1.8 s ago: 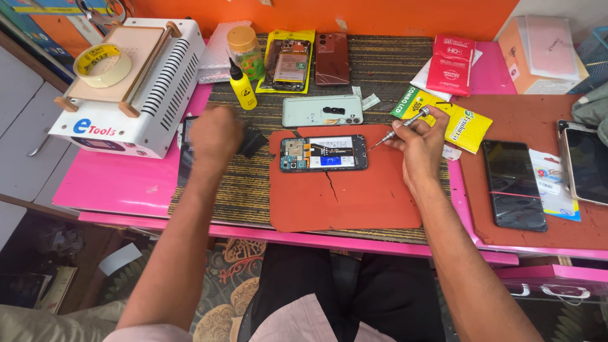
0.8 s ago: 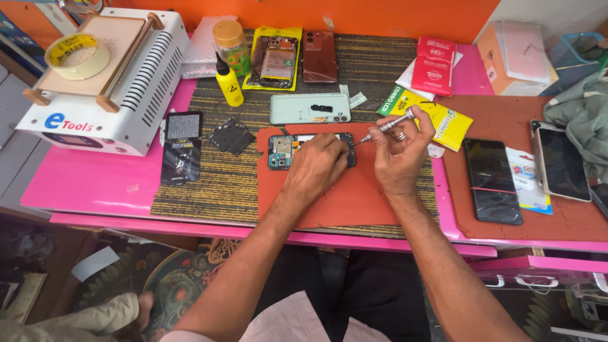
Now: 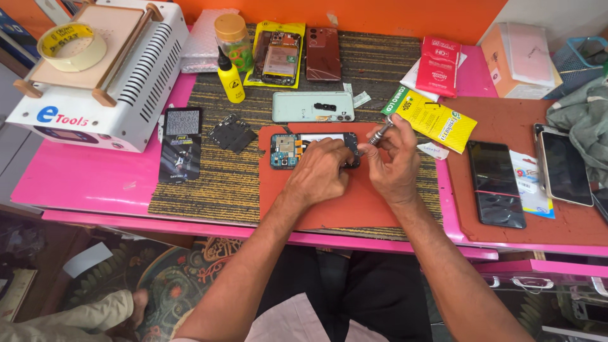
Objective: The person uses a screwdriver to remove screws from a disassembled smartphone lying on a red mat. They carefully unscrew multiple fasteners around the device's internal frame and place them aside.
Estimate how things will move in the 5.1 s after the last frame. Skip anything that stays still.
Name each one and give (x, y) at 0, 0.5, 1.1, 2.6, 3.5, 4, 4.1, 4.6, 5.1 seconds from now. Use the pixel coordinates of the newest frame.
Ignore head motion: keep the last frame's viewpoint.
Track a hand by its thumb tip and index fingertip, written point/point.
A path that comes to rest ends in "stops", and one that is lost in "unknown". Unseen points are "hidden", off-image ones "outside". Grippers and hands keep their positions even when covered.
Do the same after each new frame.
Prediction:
silver precision screwdriver: (378, 135) (362, 137) (365, 124) (348, 136) (394, 134) hidden hidden hidden hidden
disassembled smartphone with exposed battery: (314, 151) (314, 151) (313, 151) (310, 151) (304, 135) (312, 172) stops
black motherboard cover plate: (233, 134) (233, 134) (233, 134) (233, 134) (233, 134) (233, 134) (233, 134) (231, 122) (273, 139)
left hand: (339, 172)/(348, 162) (334, 157)/(343, 148) (329, 156)/(337, 151) (327, 157)/(335, 152) (291, 125)/(281, 100) (347, 175)/(341, 151) (336, 163)/(325, 143) (235, 119)/(229, 105) (382, 167)/(346, 132)
right hand: (362, 144)/(396, 116) (349, 148)/(371, 114) (347, 141)/(376, 103) (347, 147)/(353, 117) (385, 142)/(391, 120) (378, 149)/(387, 128) stops

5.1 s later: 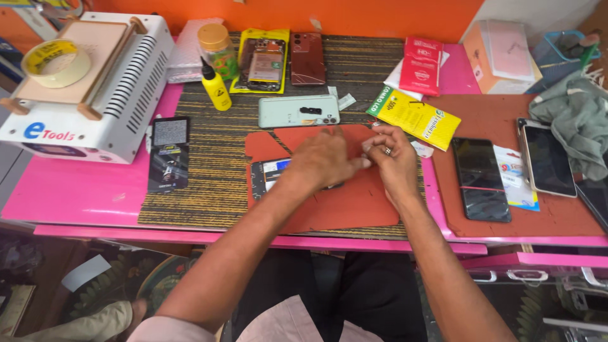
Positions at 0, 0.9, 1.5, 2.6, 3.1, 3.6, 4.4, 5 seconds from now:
black motherboard cover plate: (254, 140) (334, 170) (324, 167) stops
left hand: (367, 164)/(331, 132) (333, 191)/(325, 167) (274, 110)/(277, 106) (306, 119)/(316, 118) (309, 118)/(314, 120) (307, 103)/(297, 103) (354, 165)/(350, 163) (350, 164)/(344, 163)
right hand: (367, 146)/(374, 127) (367, 147)/(374, 131) (388, 153)/(399, 131) (382, 150)/(389, 140) (383, 150)/(390, 140) (384, 150)/(390, 141) (380, 140)/(403, 118) (381, 144)/(420, 120)

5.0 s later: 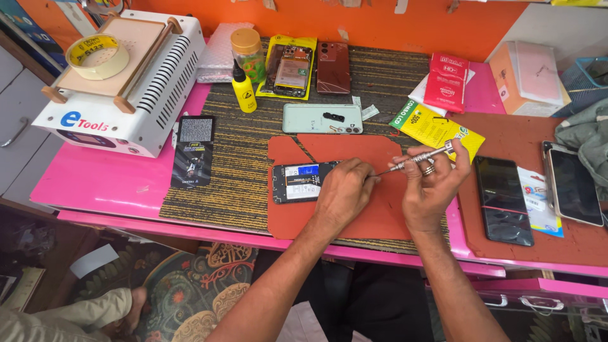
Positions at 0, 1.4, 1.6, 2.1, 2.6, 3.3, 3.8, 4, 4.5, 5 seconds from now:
silver precision screwdriver: (418, 158) (392, 143) (379, 131) (370, 138) (366, 140) (368, 134) (365, 130) (359, 132) (365, 132) (366, 138)
left hand: (375, 178)/(370, 176) (369, 173)/(364, 171) (359, 162)/(351, 158) (359, 185)/(355, 158) (359, 185)/(353, 159) (358, 183)/(350, 155) (359, 182)/(351, 156) (358, 184)/(350, 160) (357, 201)/(352, 161) (348, 199)/(352, 162)
right hand: (409, 161)/(452, 140) (378, 152)/(417, 110) (376, 139)/(399, 99) (371, 144)/(382, 111) (372, 144)/(378, 116) (355, 143)/(380, 106) (355, 139)/(376, 109) (350, 139)/(365, 109) (363, 134)/(373, 101) (367, 143)/(374, 114)

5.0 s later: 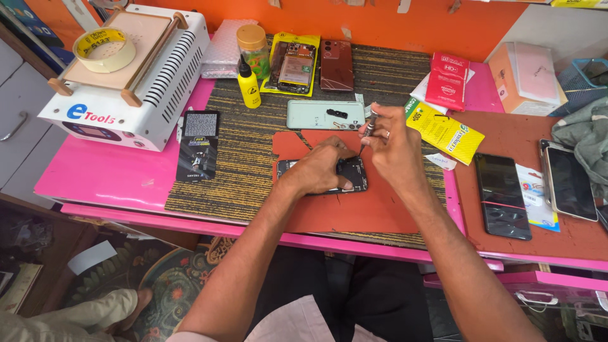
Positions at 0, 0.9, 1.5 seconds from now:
silver precision screwdriver: (368, 131) (403, 135) (398, 136)
left hand: (350, 191)/(353, 155) (337, 163)/(334, 150) (342, 155)/(339, 151)
right hand: (368, 135)/(376, 107) (398, 135)/(428, 116) (393, 137)/(423, 117)

